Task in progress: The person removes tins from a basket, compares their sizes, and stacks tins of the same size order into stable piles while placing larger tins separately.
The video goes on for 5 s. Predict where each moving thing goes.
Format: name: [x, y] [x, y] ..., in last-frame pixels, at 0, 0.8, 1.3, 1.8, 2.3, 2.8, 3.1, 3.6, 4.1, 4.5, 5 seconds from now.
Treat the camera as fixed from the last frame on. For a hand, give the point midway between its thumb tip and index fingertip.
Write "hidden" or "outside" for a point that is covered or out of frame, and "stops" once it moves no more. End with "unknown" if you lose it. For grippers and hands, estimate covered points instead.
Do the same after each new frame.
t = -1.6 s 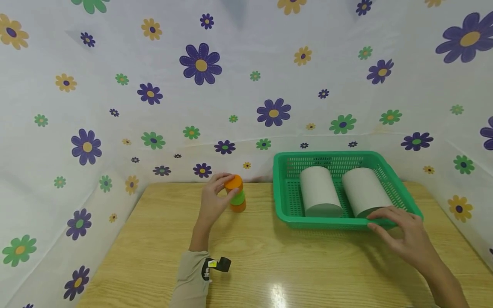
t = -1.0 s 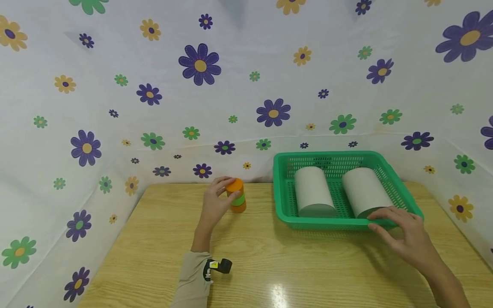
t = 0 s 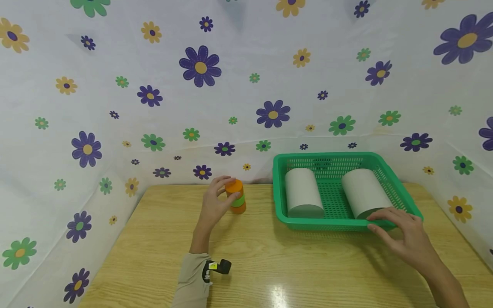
large white tin: [303, 193] [303, 193] [303, 193] [303, 193] [303, 193] [314, 194] [320, 194] [323, 193] [318, 192] [315, 187] [309, 186]
left hand: [240, 185] [244, 178] [266, 186] [289, 186] [306, 181] [311, 178] [314, 176] [311, 175] [310, 176] [310, 168] [304, 165]

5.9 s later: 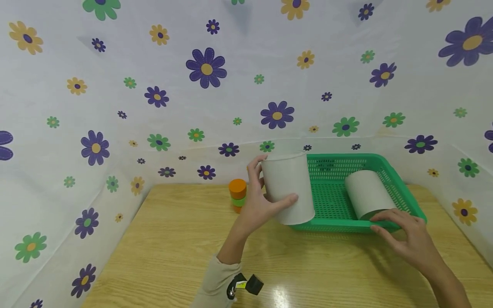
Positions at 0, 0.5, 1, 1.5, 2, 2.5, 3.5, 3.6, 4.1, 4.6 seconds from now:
large white tin: [288, 188] [264, 182] [237, 175] [211, 168] [199, 172] [201, 179] [204, 189] stops
left hand: [280, 174] [259, 177] [234, 173] [208, 169] [197, 169] [199, 174] [206, 185] stops

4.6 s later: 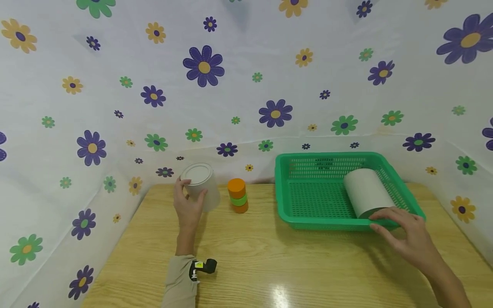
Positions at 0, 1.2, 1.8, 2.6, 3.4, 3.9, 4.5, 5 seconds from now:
left hand: [201, 184] [217, 172] [245, 177] [289, 175] [321, 175] [340, 175] [355, 176] [358, 175]

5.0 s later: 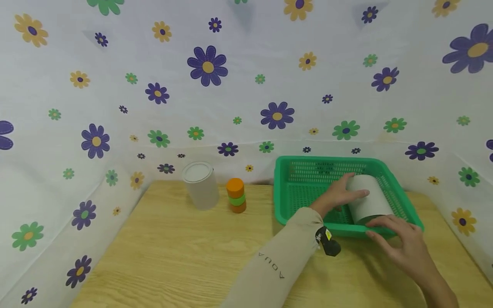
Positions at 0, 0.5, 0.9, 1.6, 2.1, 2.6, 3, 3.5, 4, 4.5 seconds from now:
large white tin: [369, 199] [369, 200] [369, 200] [359, 197] [352, 189] [351, 183] [348, 181] [336, 181] [323, 185] [307, 187]
left hand: [358, 181] [357, 183] [361, 185] [353, 181] [345, 174] [342, 168] [338, 166] [325, 167] [311, 170] [295, 172]

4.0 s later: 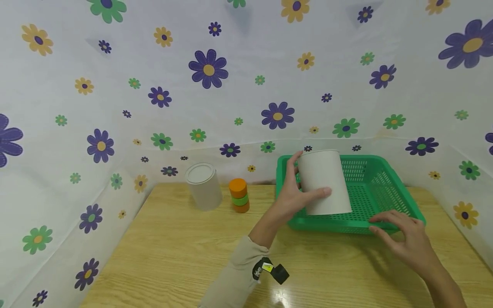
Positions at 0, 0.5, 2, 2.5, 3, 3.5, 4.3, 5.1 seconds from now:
large white tin: [324, 182] [309, 185] [252, 201] [224, 205] [206, 215] [196, 221] [191, 220] [192, 217]
left hand: [313, 168] [297, 170] [239, 188] [213, 195] [199, 206] [192, 213] [191, 218] [189, 220]

